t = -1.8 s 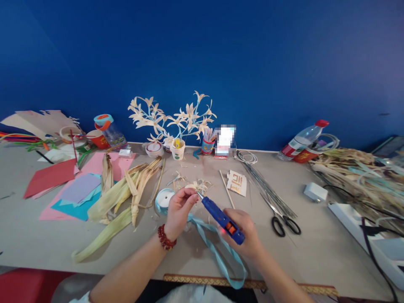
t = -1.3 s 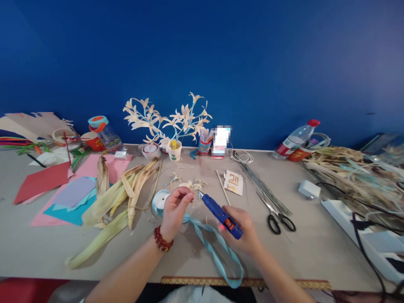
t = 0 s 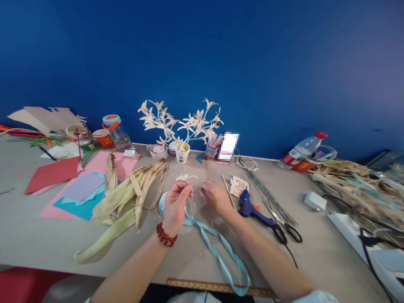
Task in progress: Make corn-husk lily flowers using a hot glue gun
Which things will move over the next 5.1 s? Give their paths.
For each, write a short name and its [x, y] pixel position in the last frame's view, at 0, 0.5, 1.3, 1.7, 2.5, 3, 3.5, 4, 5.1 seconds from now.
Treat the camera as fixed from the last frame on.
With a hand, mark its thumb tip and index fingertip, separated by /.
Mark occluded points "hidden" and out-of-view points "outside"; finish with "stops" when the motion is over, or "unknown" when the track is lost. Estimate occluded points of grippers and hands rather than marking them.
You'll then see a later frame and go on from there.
corn-husk lily flower: [185, 178] [203, 190] [205, 191] [205, 192] [208, 197] stops
corn-husk petal: [203, 194] [212, 198] [215, 194] [218, 196] [218, 198] [218, 198] [218, 196] [218, 196] [221, 195]
left hand: [190, 187]/[189, 188] [203, 196]/[201, 197] [206, 199]/[203, 201] [206, 199]/[204, 202] [210, 203]/[207, 206] stops
right hand: [201, 192]/[201, 194] [215, 190]/[218, 196] [212, 200]/[214, 200] [217, 198]/[217, 198] [217, 198]/[216, 198] [217, 199]/[215, 198] [216, 199]/[217, 191] stops

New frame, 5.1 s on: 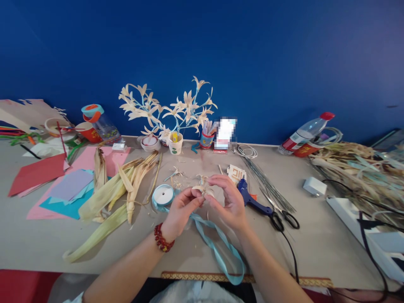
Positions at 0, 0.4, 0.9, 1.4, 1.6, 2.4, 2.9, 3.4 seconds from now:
corn-husk lily flower: [201, 189] [202, 189] [199, 188] [202, 193] [202, 193] [192, 184] [197, 188] [157, 160]
left hand: [203, 197]/[200, 200] [204, 198]/[201, 201] [199, 194]/[198, 196] [201, 197]/[199, 203] [200, 198]/[200, 203] [193, 192]/[192, 193] [196, 193]/[196, 191] [162, 170]/[159, 170]
right hand: [208, 195]/[209, 184] [208, 195]/[209, 182] [206, 195]/[206, 196] [206, 197]/[204, 197] [207, 198]/[204, 198] [207, 200]/[203, 183] [197, 202]/[195, 185] [217, 188]/[209, 185]

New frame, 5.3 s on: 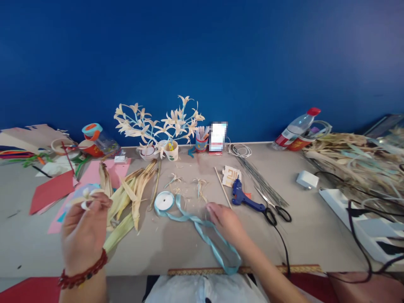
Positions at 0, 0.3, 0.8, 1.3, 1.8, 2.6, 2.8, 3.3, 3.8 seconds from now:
corn-husk lily flower: [87, 197] [133, 192] [160, 193] [178, 195] [176, 194] [183, 202] [188, 212] [192, 211] [196, 208]
small corn-husk stamen sprig: [199, 185] [199, 185] [199, 185] [201, 170] stops
left hand: [110, 201]/[105, 203] [136, 199]/[134, 195] [164, 200]/[163, 198] [180, 203]/[179, 202] [176, 202]/[175, 200] [183, 207]/[184, 206] [187, 213]/[190, 213] [194, 214]/[196, 213] [196, 214]/[195, 213]
right hand: [210, 210]/[208, 213] [229, 218]/[224, 217] [219, 197]/[216, 193] [208, 171]/[207, 171] [202, 173]/[201, 173] [197, 190]/[198, 191] [204, 203]/[205, 203] [207, 210]/[206, 210] [206, 212]/[203, 214]

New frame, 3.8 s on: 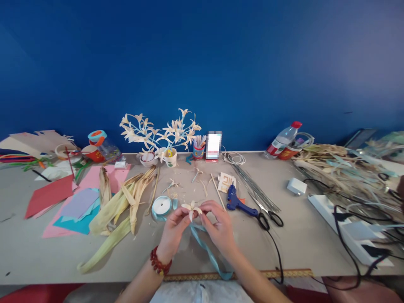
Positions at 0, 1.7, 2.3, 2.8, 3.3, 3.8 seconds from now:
blue hot glue gun: [237, 202] [244, 219] [227, 243] [233, 218] [223, 210] [231, 237]
corn-husk lily flower: [192, 209] [188, 204] [189, 209] [191, 210] [199, 219] [188, 204]
left hand: [192, 215]/[191, 215] [188, 209]/[187, 210] [188, 215]/[188, 215] [191, 216]/[191, 216] [195, 220]/[199, 223] [188, 211]/[188, 212]
right hand: [201, 212]/[198, 214] [236, 224]/[236, 215] [221, 248]/[219, 234] [213, 218]/[214, 222] [206, 214]/[210, 215] [215, 233]/[217, 234]

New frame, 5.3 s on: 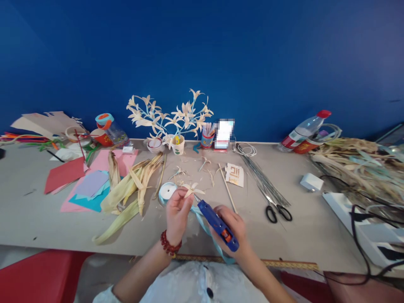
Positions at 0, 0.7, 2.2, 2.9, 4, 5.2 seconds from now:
blue hot glue gun: [217, 224] [215, 222] [214, 223] [215, 222] [242, 199] [250, 210]
corn-husk petal: [206, 189] [206, 189] [206, 189] [206, 189] [206, 189] [209, 204]
right hand: [212, 225]/[216, 224] [210, 223]/[216, 225] [211, 223]/[217, 227] [212, 223]/[217, 227] [248, 203]/[245, 193] [211, 200]/[214, 201]

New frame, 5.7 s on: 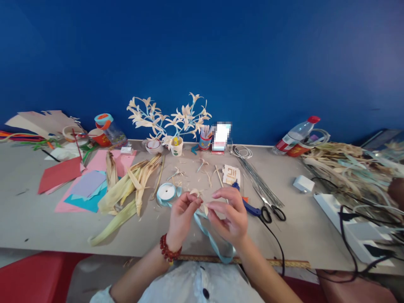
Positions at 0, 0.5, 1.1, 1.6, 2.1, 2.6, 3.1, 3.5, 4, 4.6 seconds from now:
corn-husk lily flower: [198, 197] [199, 199] [202, 198] [203, 197] [205, 199] [205, 199] [206, 201] [207, 206] [209, 208] [209, 201]
left hand: [200, 199]/[198, 203] [201, 200]/[199, 204] [204, 202]/[201, 207] [204, 202]/[202, 208] [204, 203]/[202, 210] [203, 204]/[200, 210] [203, 205]/[202, 211] [203, 208]/[203, 213] [205, 209]/[206, 214] [206, 205]/[206, 211]

